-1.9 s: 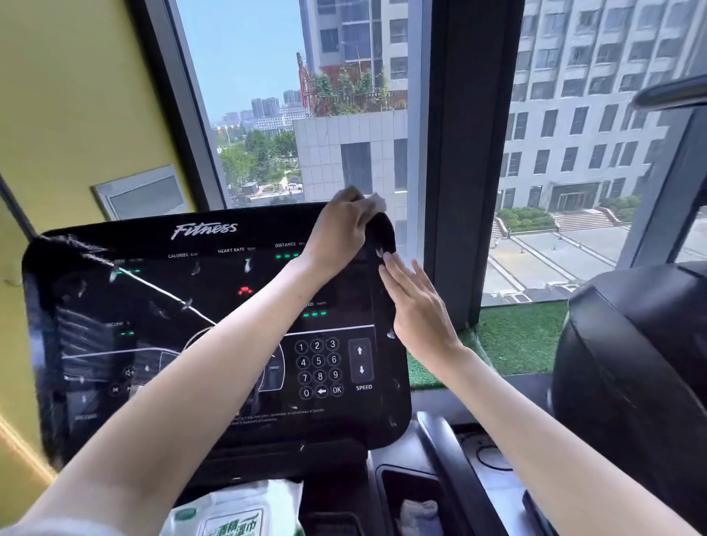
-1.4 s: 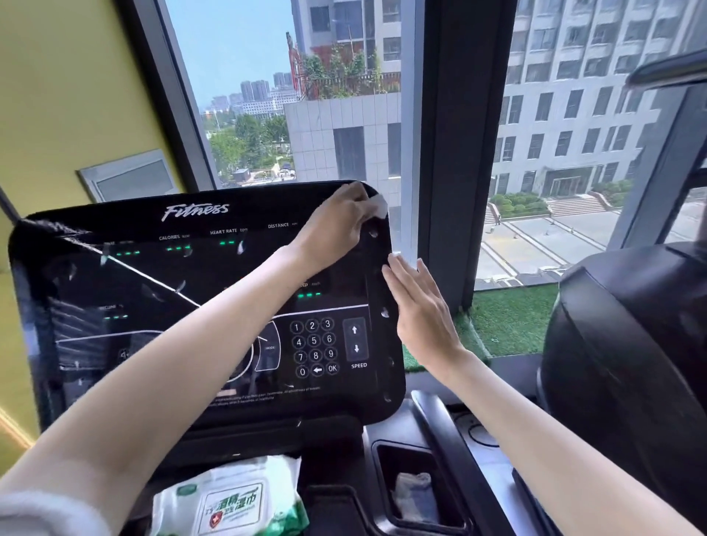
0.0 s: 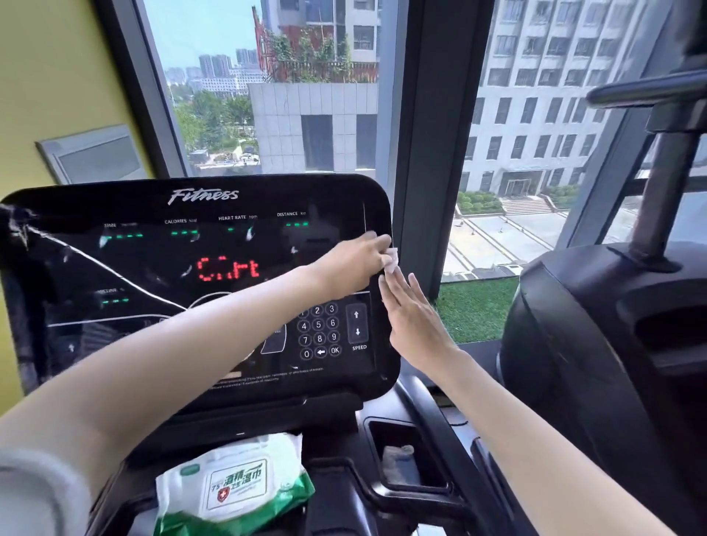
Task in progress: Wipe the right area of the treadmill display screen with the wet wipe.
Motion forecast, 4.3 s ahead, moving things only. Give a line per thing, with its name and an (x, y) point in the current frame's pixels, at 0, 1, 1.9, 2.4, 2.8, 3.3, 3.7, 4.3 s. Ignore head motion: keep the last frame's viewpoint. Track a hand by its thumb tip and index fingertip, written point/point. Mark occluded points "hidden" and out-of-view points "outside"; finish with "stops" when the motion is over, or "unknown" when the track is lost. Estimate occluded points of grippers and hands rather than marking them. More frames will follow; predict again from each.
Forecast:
white wet wipe: (390, 260) (390, 264) (389, 266) (394, 299) (390, 278) (392, 274) (404, 322) (374, 279)
left hand: (366, 260)/(388, 264) (368, 268)/(390, 266) (366, 278)/(384, 271) (370, 298)/(392, 295) (372, 288)/(387, 284) (373, 290)/(389, 282) (410, 319)/(417, 317) (367, 284)/(377, 278)
right hand: (402, 312)/(384, 266) (405, 380)/(384, 328) (398, 376)/(383, 325) (409, 392)/(392, 344) (408, 389)/(391, 345) (414, 374)/(398, 362) (410, 334)/(412, 310) (404, 329)/(402, 312)

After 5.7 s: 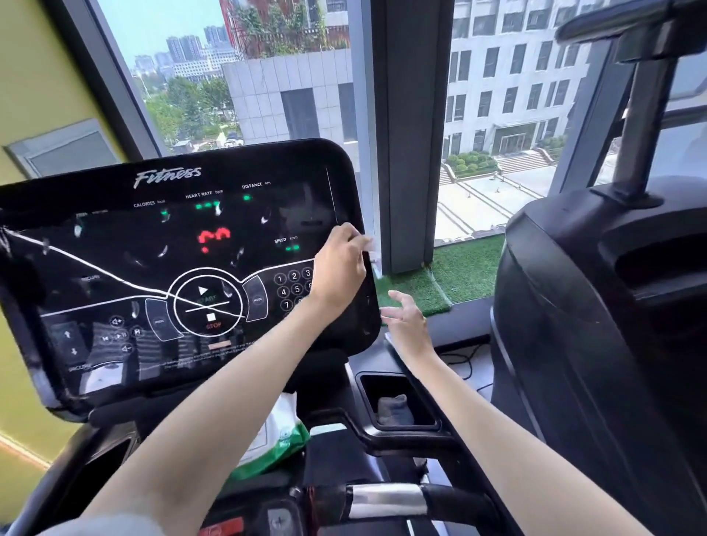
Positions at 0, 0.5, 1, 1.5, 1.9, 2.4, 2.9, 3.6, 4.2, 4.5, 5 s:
white wet wipe: (369, 245) (384, 318) (358, 307) (367, 302) (375, 326) hidden hidden (290, 352) (267, 354) (198, 371) (83, 406)
left hand: (348, 253)/(364, 246) (369, 319)/(380, 315) (354, 306)/(357, 295) (348, 305)/(360, 304) (355, 334)/(367, 334) (363, 335)/(372, 333) (336, 340)/(355, 342) (270, 353)/(292, 353) (255, 355)/(270, 355) (192, 369)/(210, 370) (79, 403)/(98, 404)
right hand: (385, 320)/(386, 295) (383, 322)/(393, 300) (364, 330)/(365, 304) (404, 341)/(387, 308) (397, 345)/(389, 302) (402, 347)/(393, 300) (397, 349)/(383, 308) (360, 357)/(333, 320) (302, 358)/(279, 335) (237, 377)/(213, 368) (159, 405)/(141, 391)

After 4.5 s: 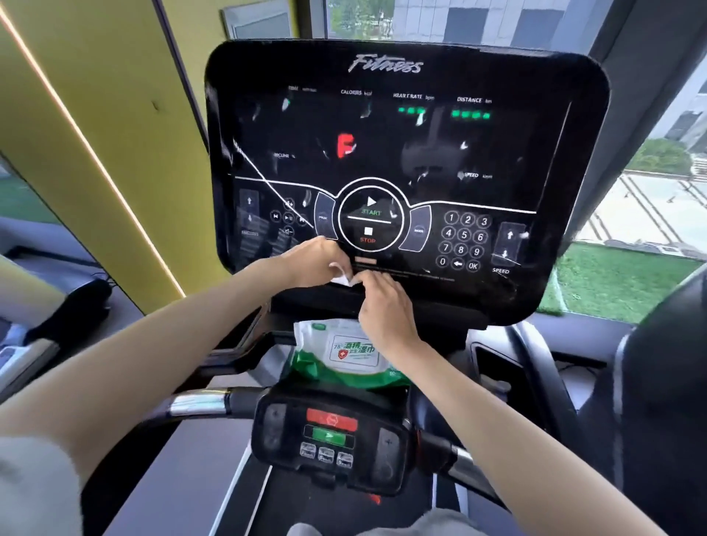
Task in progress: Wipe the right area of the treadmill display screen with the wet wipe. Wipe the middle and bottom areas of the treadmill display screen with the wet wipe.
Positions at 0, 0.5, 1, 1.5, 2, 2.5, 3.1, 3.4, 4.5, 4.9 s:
white wet wipe: (340, 276) (245, 266) (197, 233) (282, 180) (282, 166) (244, 80) (283, 99) (253, 88) (271, 78) (280, 82)
left hand: (336, 273)/(351, 281) (243, 262)/(255, 269) (188, 222)/(207, 225) (270, 164)/(273, 155) (293, 159)/(292, 163) (251, 85)/(247, 85) (264, 118)/(274, 102) (248, 107)/(254, 89) (267, 92)/(273, 79) (281, 101)/(287, 83)
right hand: (376, 298)/(356, 280) (302, 292)/(290, 273) (294, 263)/(282, 241) (295, 175)/(295, 171) (288, 181)/(288, 177) (336, 167)/(319, 114) (341, 175)/(327, 131) (339, 161)/(327, 127) (349, 171)/(323, 104) (402, 184)/(389, 117)

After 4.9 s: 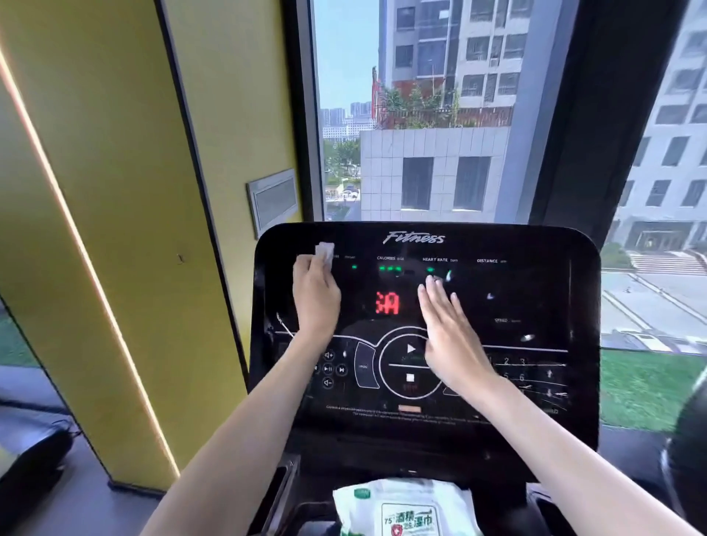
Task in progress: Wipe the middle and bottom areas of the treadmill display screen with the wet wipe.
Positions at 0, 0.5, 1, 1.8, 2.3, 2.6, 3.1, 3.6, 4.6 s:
white wet wipe: (325, 253) (337, 250) (408, 276) (410, 277) (432, 273) (437, 275) (459, 278) (465, 284) (474, 256)
left hand: (325, 267)/(330, 253) (331, 266)/(336, 252) (388, 285)/(398, 278) (389, 284)/(401, 279) (410, 285)/(428, 276) (417, 288)/(430, 278) (439, 285)/(455, 279) (445, 289)/(460, 283) (465, 278)/(475, 264)
right hand: (440, 332)/(425, 279) (448, 339)/(425, 287) (448, 341)/(426, 290) (448, 342)/(426, 289) (465, 334)/(448, 278) (488, 355)/(470, 298) (482, 358)/(469, 302) (482, 355)/(468, 300) (526, 363)/(521, 304)

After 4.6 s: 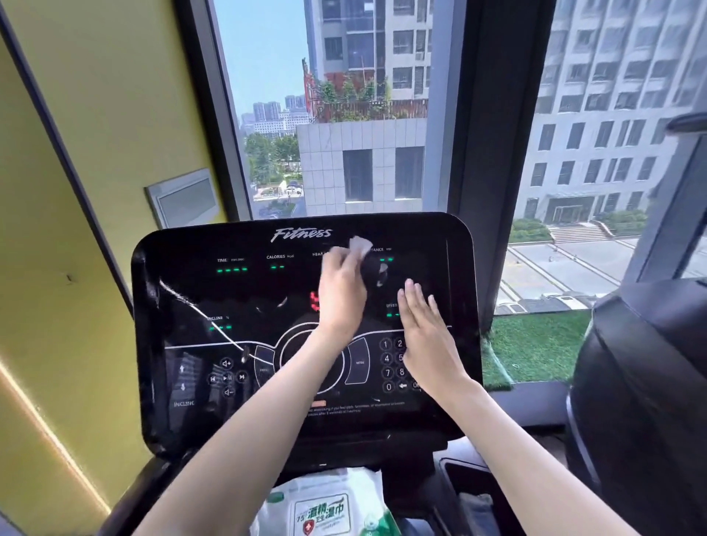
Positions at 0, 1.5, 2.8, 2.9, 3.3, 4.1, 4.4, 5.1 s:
white wet wipe: (360, 246) (422, 255) (157, 288) (171, 296) (214, 311) (178, 303) (191, 291) (266, 315)
left hand: (354, 269)/(363, 254) (392, 279)/(415, 258) (153, 301)/(154, 281) (174, 313)/(174, 290) (200, 335)/(213, 308) (181, 319)/(182, 297) (193, 311)/(199, 292) (244, 331)/(264, 309)
right hand: (417, 343)/(407, 288) (429, 345)/(430, 293) (305, 362)/(286, 310) (308, 364)/(290, 314) (300, 347)/(296, 315) (297, 345)/(295, 314) stops

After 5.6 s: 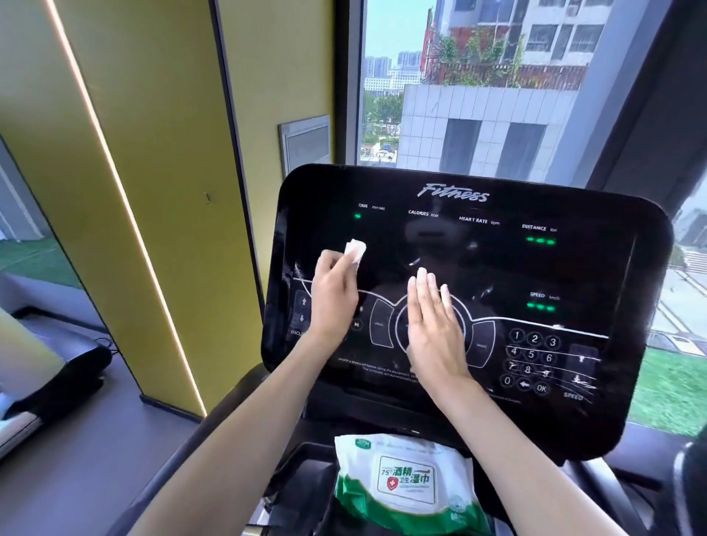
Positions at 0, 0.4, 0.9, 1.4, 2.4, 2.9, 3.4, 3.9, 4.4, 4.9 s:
white wet wipe: (355, 250) (393, 266) (393, 242) (431, 271) (455, 252) (491, 303) (458, 257) (490, 266) (526, 290) (489, 249)
left hand: (350, 268)/(359, 248) (383, 288)/(396, 268) (382, 261)/(394, 241) (399, 285)/(430, 266) (420, 285)/(456, 250) (449, 315)/(498, 297) (432, 287)/(464, 260) (455, 278)/(488, 263) (490, 303)/(528, 284) (473, 277)/(497, 251)
right hand: (435, 312)/(423, 279) (486, 338)/(476, 284) (482, 344)/(473, 285) (482, 345)/(473, 284) (538, 359)/(536, 298) (534, 361)/(534, 301) (537, 357)/(535, 301) (535, 360)/(535, 301) (538, 367)/(541, 302) (566, 380)/(575, 312)

